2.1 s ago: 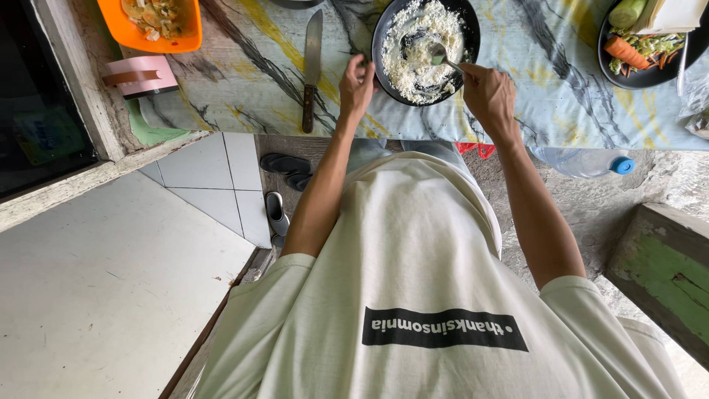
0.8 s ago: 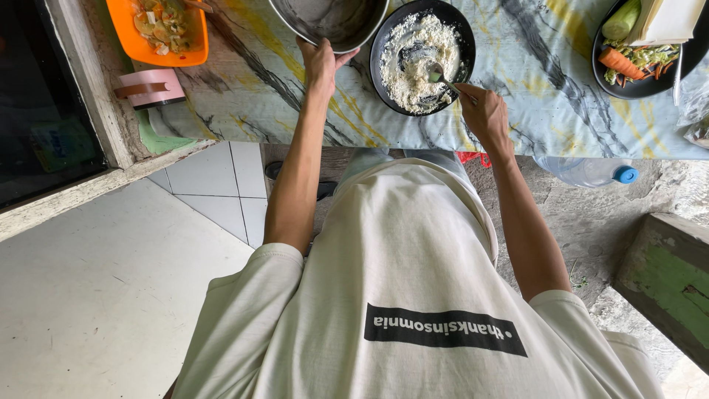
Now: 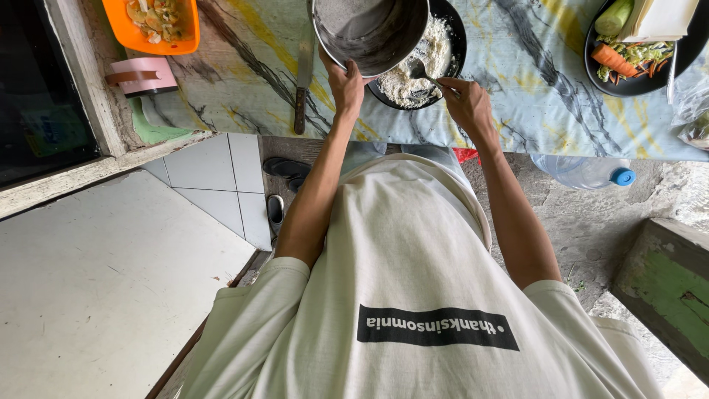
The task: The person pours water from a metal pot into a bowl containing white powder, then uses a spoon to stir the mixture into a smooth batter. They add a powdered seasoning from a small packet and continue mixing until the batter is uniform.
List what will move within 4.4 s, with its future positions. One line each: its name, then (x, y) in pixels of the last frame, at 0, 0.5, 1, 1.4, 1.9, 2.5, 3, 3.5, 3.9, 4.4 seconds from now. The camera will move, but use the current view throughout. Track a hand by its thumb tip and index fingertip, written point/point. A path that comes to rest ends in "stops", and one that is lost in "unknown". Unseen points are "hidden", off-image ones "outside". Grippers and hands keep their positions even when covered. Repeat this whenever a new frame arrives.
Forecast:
metal pot: (369, 28) (372, 33) (376, 34) (379, 35) (382, 36) (382, 34) (374, 28) (341, 13) (327, 1) outside
metal spoon: (429, 78) (428, 77) (428, 77) (427, 78) (427, 79) (430, 76) (459, 56) (430, 82) (438, 45) (452, 50)
left hand: (351, 60)/(330, 46) (350, 70)/(320, 46) (350, 73)/(324, 49) (352, 70)/(326, 45) (356, 70)/(327, 46) (355, 69)/(327, 45) (351, 58)/(323, 32) (322, 21)/(302, 7) (317, 9)/outside (320, 0)/(327, 4)
right hand: (448, 88)/(442, 81) (445, 87)/(441, 82) (445, 87)/(439, 83) (445, 88)/(438, 83) (445, 88)/(438, 83) (450, 86)/(442, 82) (481, 70)/(473, 67) (456, 87)/(445, 85) (459, 61)/(451, 57) (474, 62)/(464, 59)

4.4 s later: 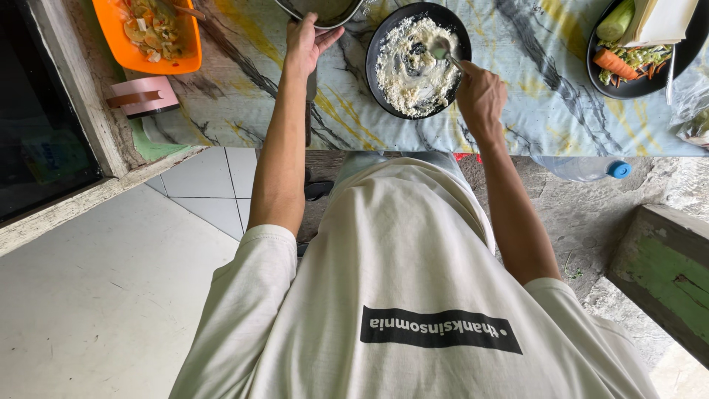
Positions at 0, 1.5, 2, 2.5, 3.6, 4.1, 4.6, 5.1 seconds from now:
metal pot: (318, 10) (312, 24) stops
metal spoon: (449, 57) (462, 47) (445, 92) (417, 87) (421, 62) (422, 47) (428, 44) (406, 96)
left hand: (314, 12)/(321, 14) (364, 80)/(367, 77) (366, 80)/(369, 79) (366, 81)/(369, 79) (366, 81)/(367, 78) (364, 83)/(361, 67) stops
right hand: (471, 68)/(461, 66) (497, 61)/(480, 50) (474, 102)/(461, 99) (445, 86)/(434, 90) (442, 68)/(432, 71) (441, 56)/(434, 58) (447, 52)/(441, 53) (424, 98)/(419, 98)

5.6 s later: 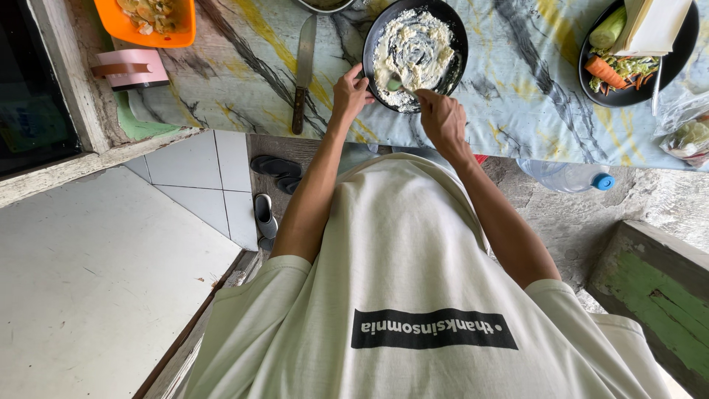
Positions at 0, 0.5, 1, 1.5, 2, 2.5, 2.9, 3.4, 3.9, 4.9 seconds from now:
metal pot: (327, 4) (327, 4) (327, 4) (327, 4) (327, 4) (327, 4) (327, 4) (327, 4) (334, 14) (405, 49)
metal spoon: (405, 90) (415, 93) (442, 61) (452, 62) (453, 79) (468, 37) (424, 84) (441, 78) (424, 96) (432, 86)
left hand: (367, 79)/(361, 62) (367, 79)/(361, 62) (369, 80)/(363, 62) (369, 80)/(365, 61) (368, 79)/(365, 60) (368, 79)/(365, 62) (369, 78)/(365, 61) (368, 80)/(365, 63) (302, 3)/(300, 9) (343, 52)/(312, 25)
right hand: (426, 95)/(419, 95) (434, 98)/(430, 99) (460, 69)/(454, 74) (472, 71)/(464, 78) (474, 87)/(468, 88) (503, 46)/(487, 42) (447, 100)/(437, 92) (463, 88)/(454, 89) (451, 102)/(443, 102) (453, 98)/(446, 94)

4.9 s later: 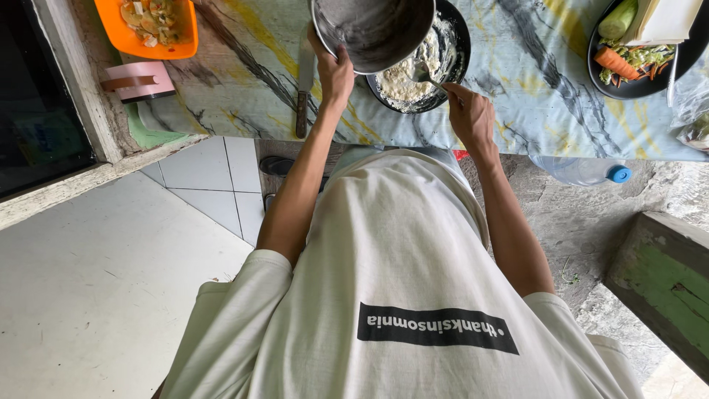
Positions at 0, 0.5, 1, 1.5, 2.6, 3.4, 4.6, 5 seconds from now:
metal pot: (372, 27) (389, 33) (393, 36) (393, 37) (364, 21) (332, 5) hidden hidden
metal spoon: (431, 80) (428, 84) (427, 85) (427, 85) (436, 74) (435, 88) (459, 82) (428, 90)
left hand: (341, 51)/(310, 25) (354, 58)/(327, 34) (356, 60)/(330, 37) (355, 60)/(329, 36) (336, 32)/(309, 10) outside (366, 76)/(364, 66) (367, 75)/(367, 66)
right hand: (453, 90)/(446, 87) (449, 94)/(443, 89) (447, 95)/(441, 89) (448, 94)/(441, 89) (456, 83)/(449, 82) (460, 93)/(452, 93) (490, 93)/(476, 85) (457, 96)/(441, 94)

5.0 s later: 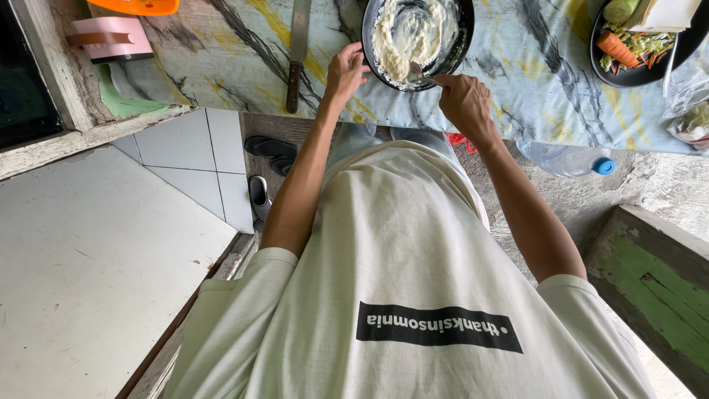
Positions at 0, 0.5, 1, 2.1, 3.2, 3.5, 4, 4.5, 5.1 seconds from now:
metal spoon: (424, 75) (423, 49) (413, 85) (440, 61) (419, 74) (406, 47) (409, 58) (417, 75) (405, 44)
left hand: (360, 54)/(360, 44) (357, 60)/(358, 49) (352, 69)/(355, 59) stops
right hand: (454, 83)/(437, 80) (451, 67)/(446, 54) (432, 98)/(428, 89) (469, 80)/(462, 73) (448, 93)/(442, 83) (431, 66)/(423, 56) (437, 78)/(429, 68) (451, 87)/(441, 79) (439, 57)/(428, 51)

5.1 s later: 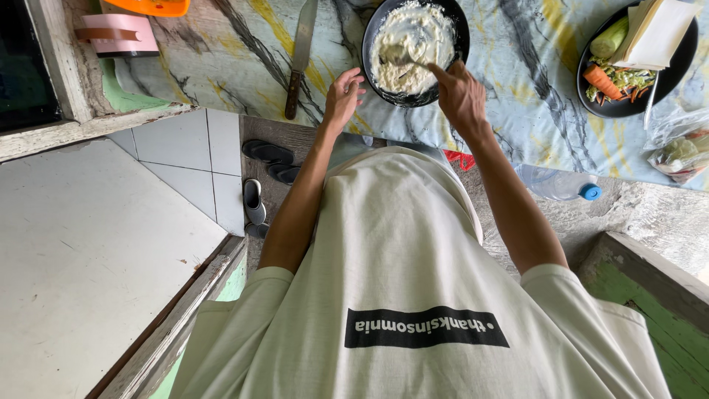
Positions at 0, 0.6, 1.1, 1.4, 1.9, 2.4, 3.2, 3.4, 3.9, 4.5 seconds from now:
metal spoon: (410, 60) (448, 88) (458, 36) (453, 85) (404, 70) (410, 78) (417, 88) (453, 64) (443, 67) (441, 73)
right hand: (441, 74)/(431, 68) (468, 109)/(461, 101) (475, 63)/(474, 53) (471, 108)/(465, 99) (429, 89)/(422, 79) (436, 92)/(427, 86) (436, 94)/(436, 101) (468, 78)/(470, 92) (458, 80)/(459, 95) (458, 83)/(459, 95)

